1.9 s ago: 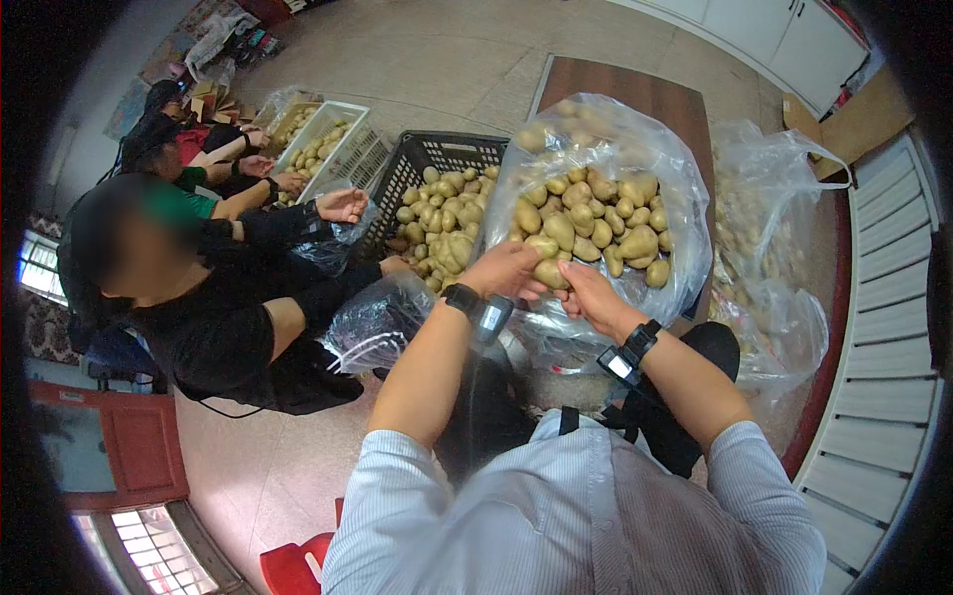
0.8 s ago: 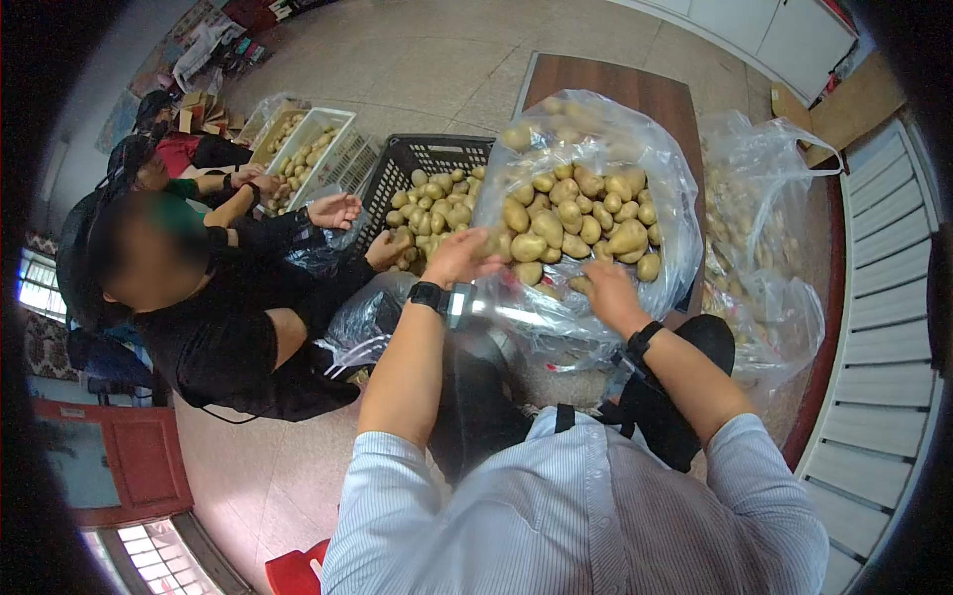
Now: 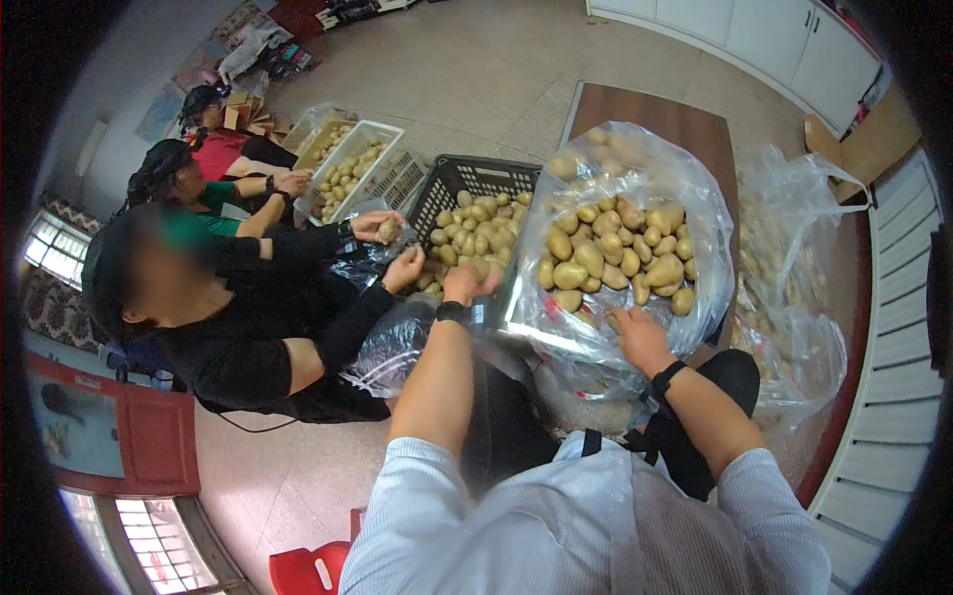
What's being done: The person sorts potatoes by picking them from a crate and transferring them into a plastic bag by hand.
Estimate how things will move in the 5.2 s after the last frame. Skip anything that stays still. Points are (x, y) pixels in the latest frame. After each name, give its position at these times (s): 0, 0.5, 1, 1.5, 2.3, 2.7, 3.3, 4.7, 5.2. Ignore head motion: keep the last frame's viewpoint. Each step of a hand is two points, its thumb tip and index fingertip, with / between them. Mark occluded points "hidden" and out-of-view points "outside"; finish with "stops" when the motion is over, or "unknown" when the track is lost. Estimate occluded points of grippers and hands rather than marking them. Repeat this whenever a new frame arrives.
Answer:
yellow-brown potato: (614, 320) (613, 324) (613, 308) (566, 288) (525, 267) (502, 264) (487, 266) hidden hidden
yellow oval potato: (640, 289) (640, 289) (640, 289) (640, 289) (600, 318) (579, 332) (614, 323) (576, 296) (568, 302)
left hand: (486, 270)/(476, 271) (476, 274)/(471, 277) (485, 256)/(489, 256) (559, 272)/(560, 272) (517, 259)/(520, 257) (497, 259)/(499, 258) (484, 266)/(484, 259) (546, 264)/(550, 276) (568, 283)/(569, 292)
right hand: (627, 331)/(617, 314) (624, 336)/(622, 315) (616, 302)/(613, 310) (577, 271)/(567, 291) (588, 323)/(582, 315) (584, 339)/(578, 317) (613, 338)/(619, 309) (571, 296)/(568, 311) (572, 291)/(572, 314)

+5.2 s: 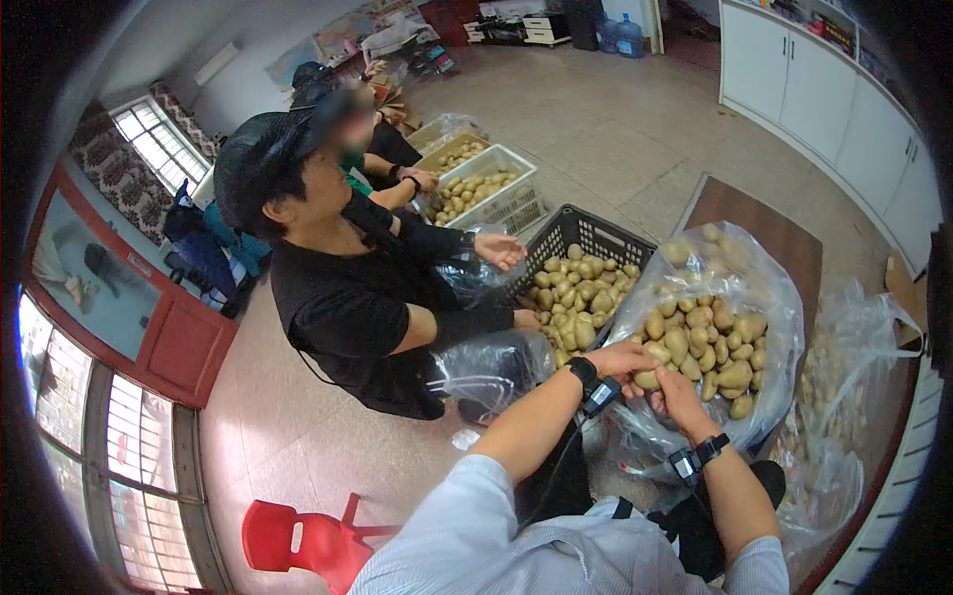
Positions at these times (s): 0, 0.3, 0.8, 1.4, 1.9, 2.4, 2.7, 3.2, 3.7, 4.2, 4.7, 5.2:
yellow oval potato: (649, 378) (643, 368) (612, 337) (593, 330) (575, 328) hidden hidden hidden hidden hidden hidden hidden
long yellow potato: (734, 376) (734, 376) hidden hidden (712, 385) (704, 387) (688, 387) (671, 398) (663, 400) (646, 346) (595, 324) (581, 320)
large tan potato: hidden hidden hidden hidden (740, 385) (740, 385) (740, 385) (740, 385) (740, 385) (729, 388) (725, 394) (710, 408)
left hand: (660, 361)/(656, 369) (649, 351)/(649, 354) (608, 319)/(613, 328) (585, 318)/(584, 326) (572, 327)/(569, 324) (592, 319)/(590, 322) (636, 340)/(631, 337) (680, 385)/(669, 390) (690, 390)/(677, 400) (650, 325)/(647, 345) (591, 304)/(597, 332) (570, 312)/(580, 325)
right hand: (661, 369)/(652, 390) (657, 386)/(654, 393) (720, 387)/(729, 366) (731, 389)/(731, 371) (713, 397)/(724, 379) (697, 397)/(709, 386) (686, 393)/(687, 390) (684, 383)/(672, 386) (683, 378)/(680, 378) (725, 387)/(742, 373) (724, 392)/(734, 382) (711, 405)/(721, 397)

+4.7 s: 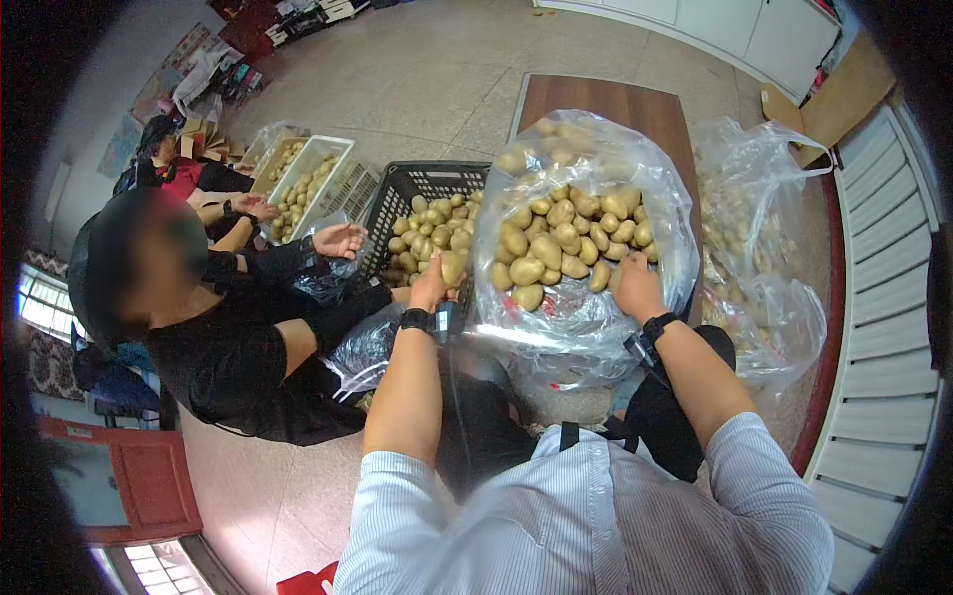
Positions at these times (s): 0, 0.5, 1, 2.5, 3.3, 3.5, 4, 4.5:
large tan potato: (619, 278) (609, 299) (600, 308) (548, 289) (526, 298) (516, 277) (458, 266) (441, 272)
left hand: (436, 251)/(456, 274) (423, 267)/(441, 274) (441, 265)/(453, 267) (499, 266)/(498, 272) (533, 281)/(531, 292) (516, 264)/(521, 275) (449, 253)/(464, 262) (433, 265)/(444, 268)
right hand: (620, 276)/(627, 262) (610, 294)/(618, 283) (603, 314)/(602, 297) (554, 292)/(548, 276) (543, 292)/(540, 284) (573, 286)/(576, 271) (625, 282)/(634, 261) (627, 293)/(636, 271)

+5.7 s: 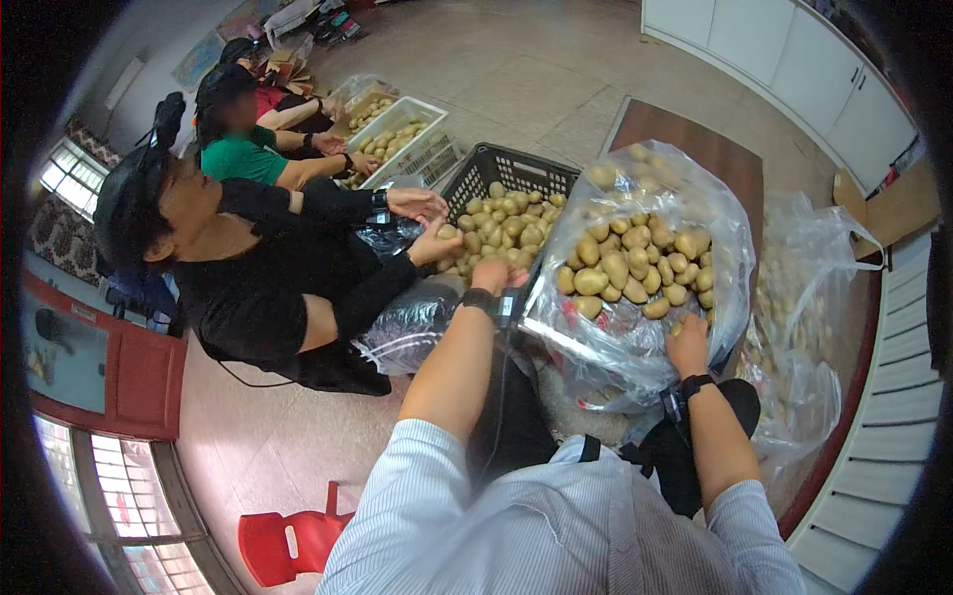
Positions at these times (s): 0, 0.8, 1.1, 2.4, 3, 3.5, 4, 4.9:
yellow oval potato: (677, 329) (676, 324) (676, 319) (611, 306) (585, 281) (525, 263) hidden hidden
left hand: (509, 261)/(514, 266) (526, 255)/(531, 258) (534, 255)/(537, 259) (615, 281)/(615, 301) (586, 262)/(587, 275) (515, 247)/(523, 255) (507, 254)/(513, 254) (521, 254)/(522, 254)
right hand: (674, 337)/(686, 320) (672, 328)/(678, 320) (678, 315)/(680, 313) (625, 285)/(611, 295) (612, 321)/(612, 322) (627, 334)/(626, 329) (605, 308)/(599, 294) (603, 333)/(604, 328)

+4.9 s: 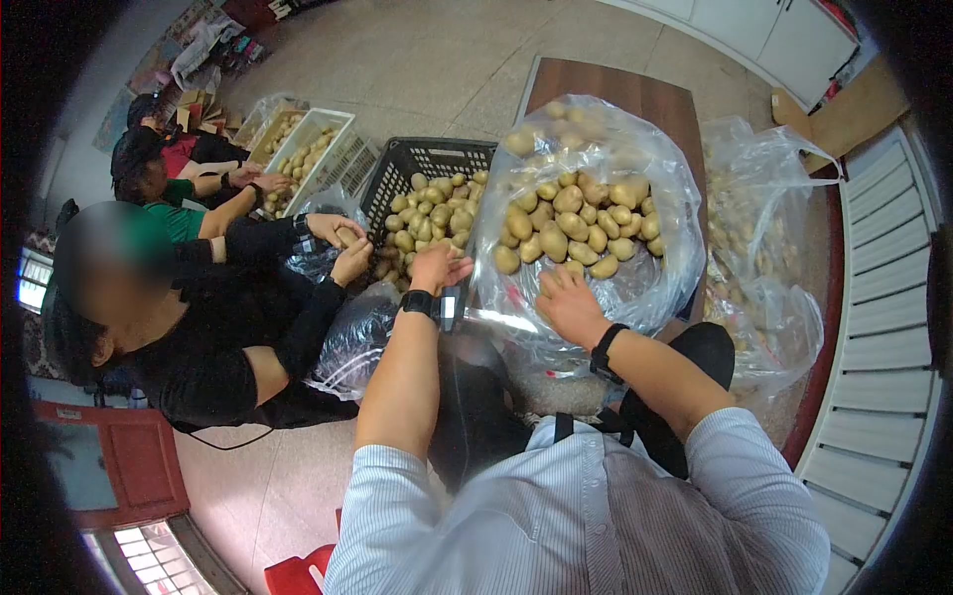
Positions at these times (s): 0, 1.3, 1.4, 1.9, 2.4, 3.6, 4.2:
plump yellow potato: (543, 292) (578, 306) (579, 303) (571, 294) (535, 281) (447, 250) hidden
left hand: (448, 245)/(450, 244) (465, 249)/(463, 248) (468, 249)/(465, 247) (491, 251)/(490, 252) (535, 267)/(533, 277) (441, 243)/(448, 244) (454, 262)/(436, 268)
right hand: (550, 308)/(550, 302) (568, 322)/(578, 297) (569, 317)/(579, 295) (577, 283)/(572, 281) (546, 275)/(539, 262) (582, 305)/(580, 293) (583, 319)/(576, 296)

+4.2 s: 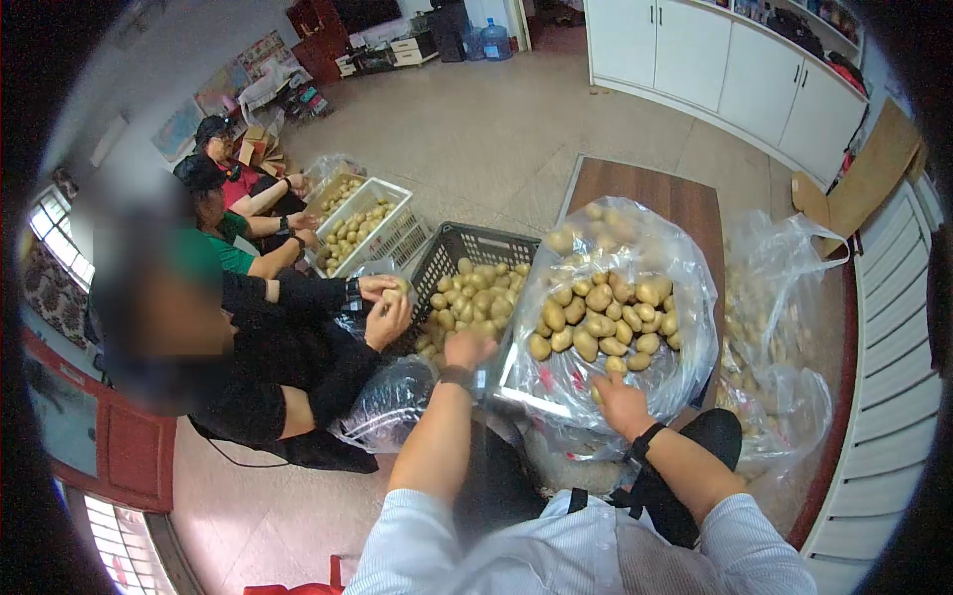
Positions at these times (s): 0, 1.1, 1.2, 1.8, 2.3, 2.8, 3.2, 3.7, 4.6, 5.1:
small yellow potato: (599, 391) (570, 376) (563, 379) (542, 344) (500, 336) hidden hidden hidden hidden hidden
small yellow potato: hidden hidden hidden hidden hidden hidden (610, 384) (606, 371) (557, 353) (510, 333)
left hand: (494, 343)/(477, 346) (574, 354)/(569, 360) (577, 355)/(576, 363) (542, 335)/(543, 336) (512, 351)/(493, 335) (505, 350)/(486, 340) (496, 348)/(478, 350) (525, 332)/(522, 333) (564, 352)/(560, 345) (524, 346)/(504, 328)
right hand: (604, 403)/(599, 383) (563, 381)/(567, 377) (563, 376)/(566, 378) (610, 376)/(613, 359) (621, 378)/(620, 370) (617, 388)/(617, 379) (617, 394)/(615, 384) (605, 383)/(613, 375) (589, 366)/(592, 369) (629, 388)/(633, 371)

